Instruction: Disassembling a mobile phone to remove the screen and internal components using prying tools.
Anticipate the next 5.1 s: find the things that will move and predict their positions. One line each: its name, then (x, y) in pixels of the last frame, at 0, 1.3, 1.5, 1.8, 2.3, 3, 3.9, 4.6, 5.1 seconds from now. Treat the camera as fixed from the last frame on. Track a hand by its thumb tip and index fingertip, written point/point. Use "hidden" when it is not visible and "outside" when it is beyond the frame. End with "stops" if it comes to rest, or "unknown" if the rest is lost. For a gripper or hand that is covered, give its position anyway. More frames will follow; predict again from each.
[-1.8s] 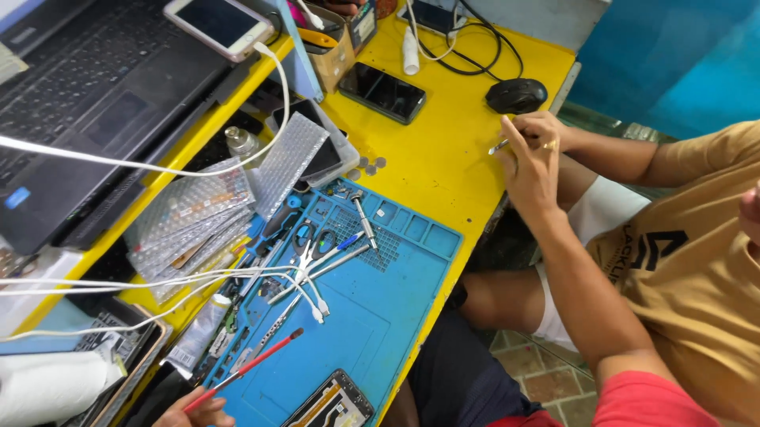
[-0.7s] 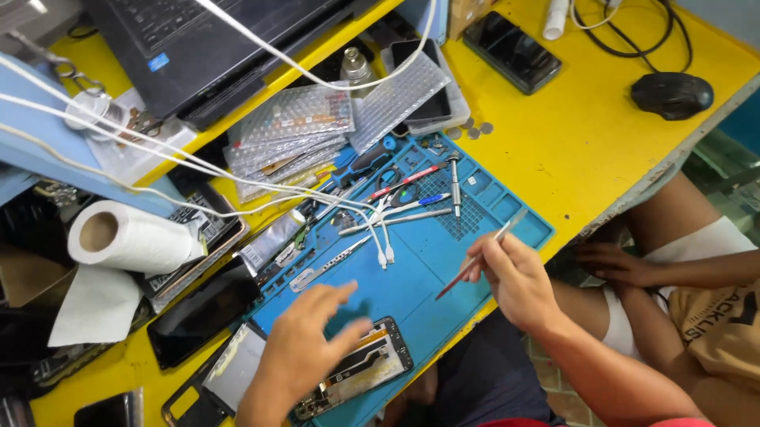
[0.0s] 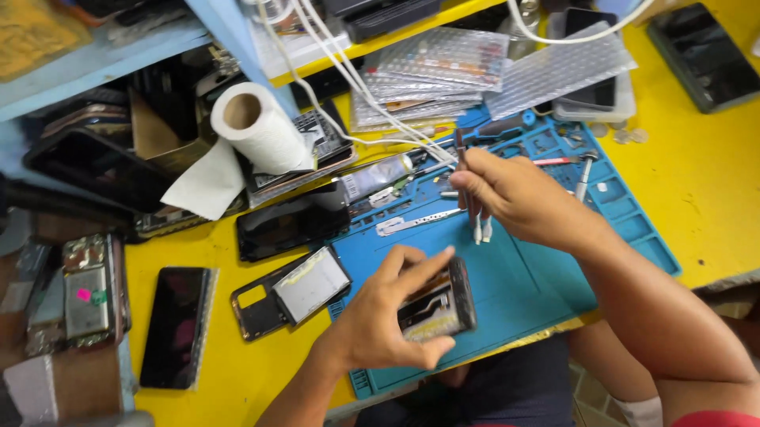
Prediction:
metal prying tool: (465, 178) outside outside (595, 0) (511, 241) (513, 251) (495, 266) (481, 248) (466, 183)
cracked phone screen: hidden (384, 294) (385, 295) (383, 288) (387, 293) (385, 290) (397, 303) (399, 300) (402, 305)
phone mid-frame: (425, 306) (390, 284) (393, 286) (392, 285) (402, 301) (396, 308) (413, 320) (419, 315) (421, 319)
left hand: (440, 340)/(451, 248) (348, 242)/(418, 233) (352, 241)/(423, 234) (356, 239)/(422, 233) (361, 257)/(425, 242) (342, 262)/(414, 244) (388, 260)/(440, 273) (390, 252)/(438, 279) (396, 250)/(445, 274)
right hand: (453, 179)/(464, 200) outside outside (548, 22)/(499, 35) (446, 243)/(434, 239) (444, 252)/(440, 242) (428, 278)/(444, 261) (426, 257)/(425, 247) (423, 233)/(432, 221)

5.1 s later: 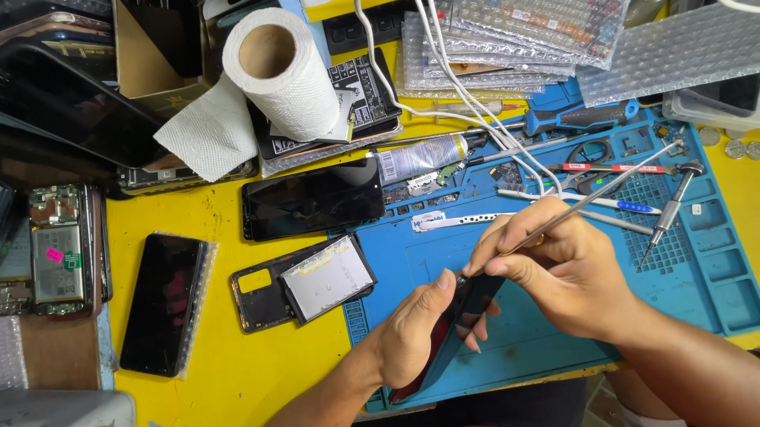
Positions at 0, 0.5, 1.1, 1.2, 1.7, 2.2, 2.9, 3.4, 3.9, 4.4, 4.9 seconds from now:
metal prying tool: (576, 208) (546, 224) (523, 220) (527, 223) (526, 250) (453, 233) (485, 318) (616, 230) (603, 281) (607, 308) (574, 234)
cracked phone screen: (445, 338) (391, 281) (354, 269) (354, 268) (353, 269) (326, 273) (426, 363) (425, 327) (425, 321) (425, 319) (423, 315)
phone mid-frame: (451, 338) (391, 281) (354, 269) (354, 268) (353, 269) (326, 273) (426, 363) (425, 327) (425, 321) (425, 319) (423, 315)
left hand: (450, 270)/(500, 303) (320, 212)/(415, 189) (266, 218)/(351, 174) (264, 219)/(347, 174) (258, 228)/(336, 181) (209, 308)/(262, 194) (447, 315)/(492, 359) (381, 283)/(471, 249) (374, 278)/(460, 261) (382, 291)/(456, 262) (398, 277)/(461, 258)
right hand: (498, 262)/(513, 249) (489, 227)/(513, 220) (461, 255)/(452, 252) (457, 259)/(451, 262) (458, 275)/(465, 267) (438, 276)/(435, 286) (476, 325)/(474, 324) (553, 254)/(522, 246) (525, 283)/(528, 272) (511, 289)/(517, 279) (510, 252)/(518, 247)

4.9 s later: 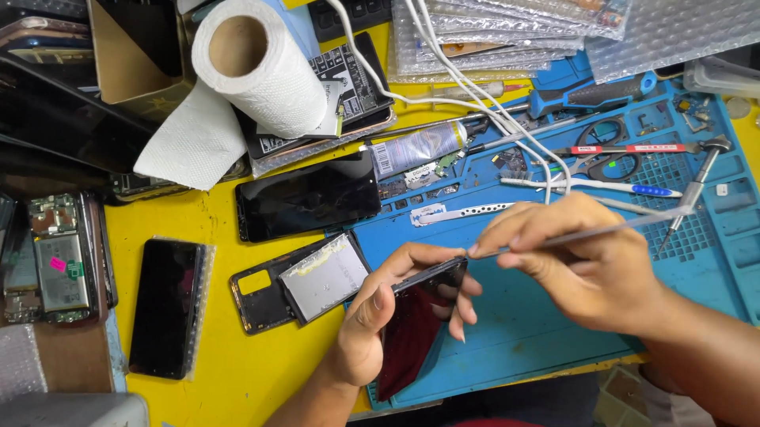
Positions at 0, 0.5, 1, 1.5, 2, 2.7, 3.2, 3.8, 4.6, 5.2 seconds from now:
metal prying tool: (582, 235) (570, 211) (589, 203) (574, 329) (526, 231) (608, 230) (633, 292) (609, 258) (552, 199) (530, 202)
cracked phone screen: (418, 329) (418, 339) (416, 341) (435, 323) (415, 331) (412, 336) (420, 333) (420, 331) (421, 346) (421, 345)
phone mid-frame: (418, 329) (418, 339) (416, 341) (441, 307) (415, 331) (412, 336) (420, 333) (420, 331) (421, 346) (421, 345)
left hand: (388, 291)/(460, 263) (377, 285)/(467, 277) (365, 293)/(459, 275) (426, 350)/(469, 267) (364, 275)/(440, 247) (365, 263)/(456, 255) (372, 280)/(458, 259) (392, 286)/(458, 258) (409, 284)/(479, 285) (410, 277)/(482, 289)
right hand: (512, 256)/(520, 251) (512, 257)/(523, 248) (534, 252)/(519, 255) (479, 279)/(478, 266) (502, 198)/(503, 204) (520, 253)/(503, 242) (512, 292)/(510, 278) (503, 269)/(501, 259) (501, 259)/(500, 264) (493, 257)/(495, 261)

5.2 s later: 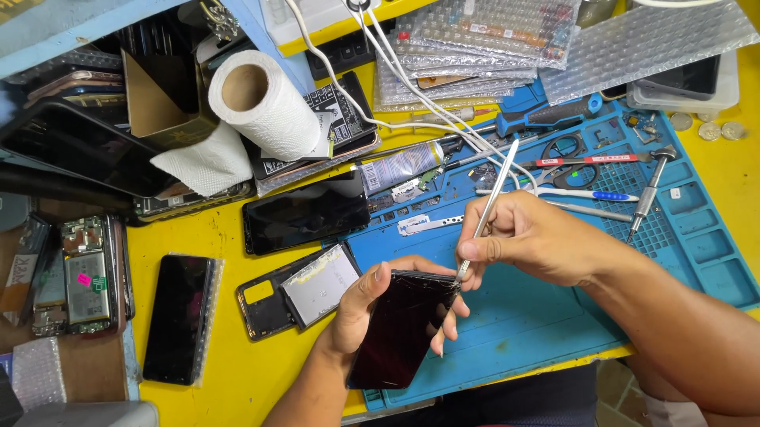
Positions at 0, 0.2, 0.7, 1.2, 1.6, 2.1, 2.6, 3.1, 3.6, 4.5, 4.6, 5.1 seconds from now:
metal prying tool: (490, 204) (490, 205) (611, 245) (571, 265) (521, 234) (554, 266) (623, 407) (597, 412) (577, 339) (539, 341) (540, 340) (535, 363)
cracked phone screen: (400, 329) (400, 328) (433, 317) (430, 338) (443, 339) (453, 357) (453, 365) (446, 374) (442, 360) (455, 361) (455, 363) (454, 367)
phone mid-frame: (400, 329) (400, 328) (434, 295) (434, 312) (444, 314) (453, 329) (454, 346) (451, 353) (452, 338) (458, 338) (459, 340) (457, 346)
left hand: (388, 268)/(454, 281) (389, 274)/(454, 279) (451, 324)/(471, 283) (484, 340)/(450, 331) (483, 323)/(463, 329) (492, 344)/(462, 333) (447, 370)/(461, 358) (449, 378)/(459, 363) (496, 352)/(457, 352) (488, 350)/(462, 347) (488, 352)/(462, 348) (485, 355)/(462, 356)
right hand: (462, 252)/(466, 257) (462, 251)/(465, 256) (504, 302)/(498, 300) (473, 326)/(495, 324) (487, 318)/(492, 317) (485, 335)/(511, 337) (538, 391)/(549, 383) (509, 383)/(522, 380) (507, 344)/(530, 346) (494, 346)/(510, 346) (495, 344)/(509, 344) (488, 356)/(500, 352)

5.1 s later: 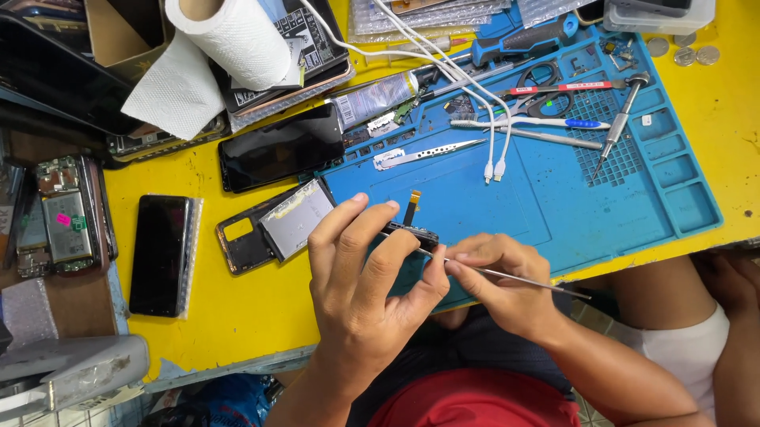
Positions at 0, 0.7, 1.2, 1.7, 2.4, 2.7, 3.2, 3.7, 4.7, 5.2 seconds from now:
metal prying tool: (496, 274) (494, 252) (482, 267) (487, 255) (504, 257) (513, 249) (564, 249) (586, 220) (559, 288) (516, 215)
cracked phone screen: (407, 255) (405, 258) (399, 246) (367, 221) (387, 287) (406, 278) (416, 268) (406, 232) (397, 252) (386, 251)
phone mid-frame: (411, 236) (410, 235) (407, 228) (364, 204) (381, 266) (386, 263) (411, 247) (414, 218) (420, 235) (374, 230)
left hand: (437, 244)/(414, 243) (436, 249)/(414, 245) (441, 244)/(416, 238) (352, 207)/(326, 203) (330, 300)/(315, 298) (389, 286)/(383, 278) (403, 269)/(401, 259) (416, 250)/(372, 228) (446, 228)/(431, 236) (413, 250)/(367, 241)
right hand: (453, 271)/(464, 266) (450, 255)/(471, 261) (438, 267)/(448, 269) (440, 256)/(445, 250) (467, 269)/(472, 265) (464, 264)/(469, 259) (496, 267)/(505, 249) (492, 236)/(496, 226) (496, 278)/(493, 257) (453, 246)/(470, 239)

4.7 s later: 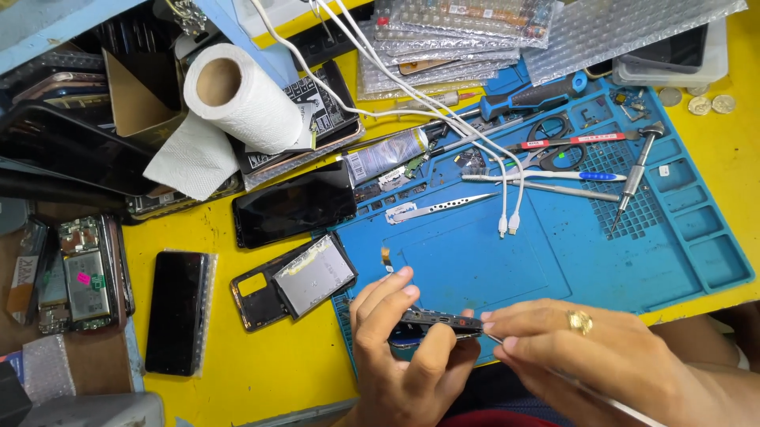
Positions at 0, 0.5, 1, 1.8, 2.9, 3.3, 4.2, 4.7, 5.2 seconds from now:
metal prying tool: (582, 388) (532, 301) (541, 364) (525, 351) (474, 343) (457, 335) (508, 251) (482, 179) (495, 194)
cracked phone screen: (410, 340) (399, 342) (401, 354) (397, 370) (349, 383) (366, 368) (353, 357) (257, 238) (253, 241)
phone mid-frame: (433, 321) (387, 319) (396, 326) (404, 334) (417, 285) (420, 279) (462, 202) (413, 179) (430, 206)
left hand: (460, 312)/(445, 327) (426, 336)/(380, 336) (446, 355)/(402, 349) (441, 361)/(424, 358) (398, 403)/(341, 383) (407, 372)/(343, 314) (329, 329)/(335, 295) (202, 242)/(279, 177) (201, 246)/(271, 184)
right hand: (514, 368)/(509, 349) (468, 331)/(484, 324) (467, 356)/(472, 346) (460, 347)/(472, 344) (440, 311)/(447, 309) (435, 310)/(433, 293) (477, 242)/(484, 244) (434, 195)/(448, 213) (454, 210)/(453, 229)

